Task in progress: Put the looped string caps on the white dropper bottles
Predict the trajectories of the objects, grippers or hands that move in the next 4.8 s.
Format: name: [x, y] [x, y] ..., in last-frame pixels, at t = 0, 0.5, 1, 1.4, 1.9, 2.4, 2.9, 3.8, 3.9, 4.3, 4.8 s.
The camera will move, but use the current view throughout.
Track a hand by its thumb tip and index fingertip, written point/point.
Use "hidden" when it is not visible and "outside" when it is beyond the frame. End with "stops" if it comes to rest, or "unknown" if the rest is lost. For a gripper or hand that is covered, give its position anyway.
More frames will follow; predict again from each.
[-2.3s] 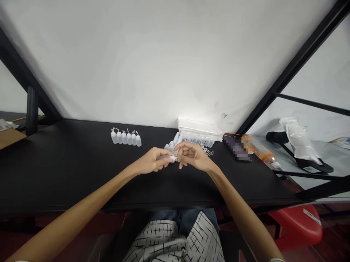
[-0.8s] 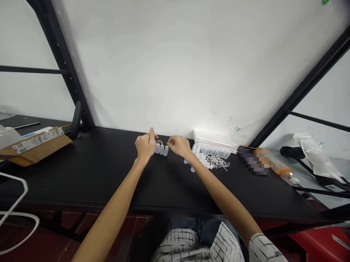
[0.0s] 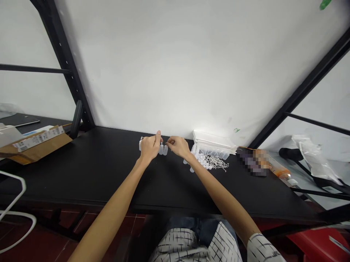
white dropper bottle: hidden hidden [195, 167] [201, 173] [199, 171] [196, 170] [200, 173] [201, 166] [202, 166] [199, 166] [198, 163]
white string loop: hidden hidden hidden hidden hidden [221, 153] [210, 160] [206, 164] [207, 164] [206, 164] [203, 161]
left hand: [160, 131]/[163, 143] [182, 151]/[178, 160] [192, 169]/[191, 165] [197, 177]/[198, 173] [197, 174]/[201, 174] [197, 173]/[197, 173] [204, 174]/[203, 174] [206, 163]/[206, 166] [208, 165]/[207, 165] [207, 166]/[206, 168] [199, 162]/[199, 161]
right hand: [167, 143]/[167, 145] [181, 139]/[179, 140] [216, 151]/[215, 153] [222, 160]/[219, 161] [219, 157]/[219, 160] [221, 152]/[221, 153] [212, 160]/[211, 162] [209, 167]/[206, 168] [209, 167]/[207, 168] [208, 165]/[205, 165] [205, 165]/[201, 163]

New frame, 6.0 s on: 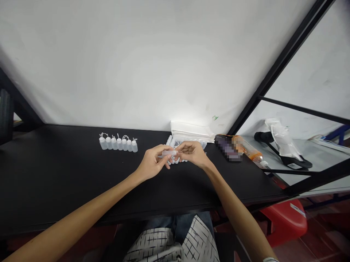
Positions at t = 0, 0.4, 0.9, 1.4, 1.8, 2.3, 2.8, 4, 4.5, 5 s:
white dropper bottle: [169, 154] [169, 153] [170, 154] [171, 154] [171, 154] [170, 154] [170, 155] [168, 149] stops
white string loop: [176, 152] [177, 153] [179, 153] [179, 153] [179, 153] [175, 153] [175, 153] [173, 144] hidden hidden
left hand: [172, 155]/[174, 151] [173, 154]/[177, 151] [172, 156]/[178, 152] [172, 156]/[178, 152] [171, 156]/[178, 151] [171, 153]/[175, 153] [171, 152]/[174, 156] [171, 151]/[173, 150] [169, 147]/[173, 141] [171, 149]/[175, 143]
right hand: [176, 156]/[175, 153] [176, 158]/[175, 153] [176, 159]/[176, 154] [176, 158]/[176, 154] [175, 158]/[176, 154] [175, 157]/[175, 154] [175, 158]/[173, 153] [181, 147]/[177, 150] [182, 151]/[181, 151] [188, 158]/[187, 159]

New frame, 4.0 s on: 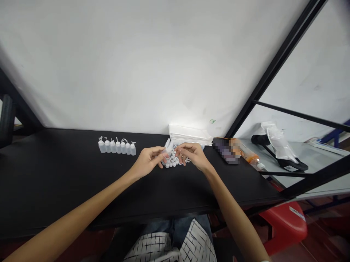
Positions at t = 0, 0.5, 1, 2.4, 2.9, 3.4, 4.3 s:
white dropper bottle: [166, 152] [165, 150] [165, 152] [164, 157] [164, 160] stops
white string loop: [171, 147] hidden hidden [160, 144] hidden hidden hidden
left hand: [169, 154]/[171, 153] [167, 150]/[170, 145] [168, 152]/[172, 146] [165, 147]/[163, 155] [165, 149]/[162, 158] [163, 151]/[161, 158] [163, 152]/[161, 158]
right hand: [178, 150]/[175, 153] [180, 154]/[179, 154] [186, 161]/[185, 162] [174, 153]/[173, 154] [172, 160]/[169, 157] [170, 157]/[169, 161] [168, 157]/[169, 164]

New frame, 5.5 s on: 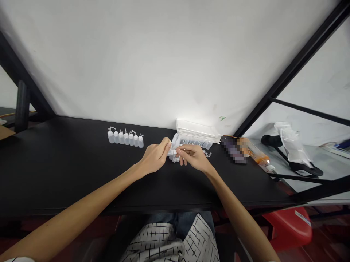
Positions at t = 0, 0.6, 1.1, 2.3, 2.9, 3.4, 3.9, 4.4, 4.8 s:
left hand: [170, 144]/[168, 150] [170, 146]/[169, 152] [169, 145]/[168, 151] [171, 147]/[169, 152] [170, 147]/[169, 152] [171, 148]/[169, 153] [171, 154]/[169, 157] [178, 151]/[173, 158] [177, 148]/[177, 153]
right hand: [177, 152]/[176, 156] [175, 157]/[174, 155] [178, 154]/[176, 158] [174, 155]/[178, 163] [174, 153]/[177, 162] [180, 147]/[179, 148] [175, 153]/[175, 152] [182, 146]/[185, 146] [186, 143]/[184, 145]

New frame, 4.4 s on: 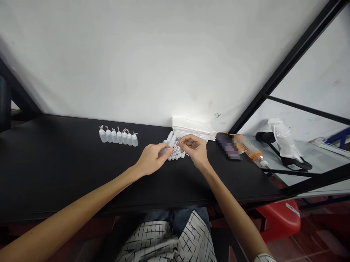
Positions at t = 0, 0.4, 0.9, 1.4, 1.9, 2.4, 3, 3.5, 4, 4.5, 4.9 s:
white dropper bottle: [167, 150] [168, 147] [168, 147] [169, 147] [169, 147] [169, 148] [169, 149] [170, 146] [146, 144] [138, 145] [139, 142]
white string loop: [177, 142] [177, 141] [177, 141] [176, 141] [176, 141] [176, 143] [175, 145] [176, 138] [146, 135] [139, 136] [140, 134]
white nozzle cap: hidden [172, 145] [172, 144] [172, 145] [172, 145] [172, 146] [172, 148] [173, 142] [148, 140] [139, 141] [141, 137]
left hand: [172, 148]/[168, 156] [172, 146]/[172, 151] [171, 145]/[171, 153] [171, 145]/[171, 153] [170, 144]/[171, 151] [171, 146]/[171, 152] [171, 148]/[169, 156] [166, 140]/[174, 141] [125, 112]/[135, 121] [122, 114]/[129, 124] [124, 115]/[131, 125]
right hand: [177, 144]/[180, 144] [181, 140]/[179, 142] [180, 140]/[178, 142] [179, 141]/[177, 142] [179, 141]/[177, 142] [177, 144]/[177, 147] [174, 147]/[174, 151] [178, 138]/[178, 142] [154, 137]/[152, 139] [146, 137]/[143, 138] [145, 135]/[142, 136]

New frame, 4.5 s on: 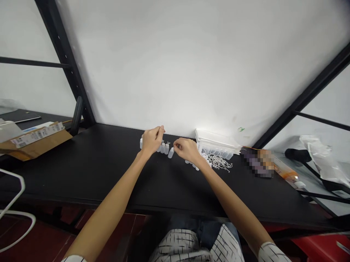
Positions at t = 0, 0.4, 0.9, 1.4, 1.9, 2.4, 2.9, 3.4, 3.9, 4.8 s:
white string loop: hidden hidden hidden hidden hidden hidden hidden hidden [220, 152] [200, 157]
left hand: [163, 127]/[165, 134] [165, 128]/[166, 135] [165, 128]/[166, 136] [165, 129]/[166, 136] [174, 135]/[175, 139] [191, 157]/[193, 152] [189, 158]/[189, 155] [190, 158]/[188, 156] [190, 158]/[189, 153] [198, 161]/[193, 159]
right hand: [177, 146]/[174, 147] [176, 145]/[173, 145] [175, 144]/[172, 144] [175, 143]/[171, 144] [183, 137]/[182, 140] [202, 137]/[200, 143] [224, 142]/[221, 144] [218, 161]/[217, 161] [219, 152]/[218, 153] [201, 157]/[195, 158]

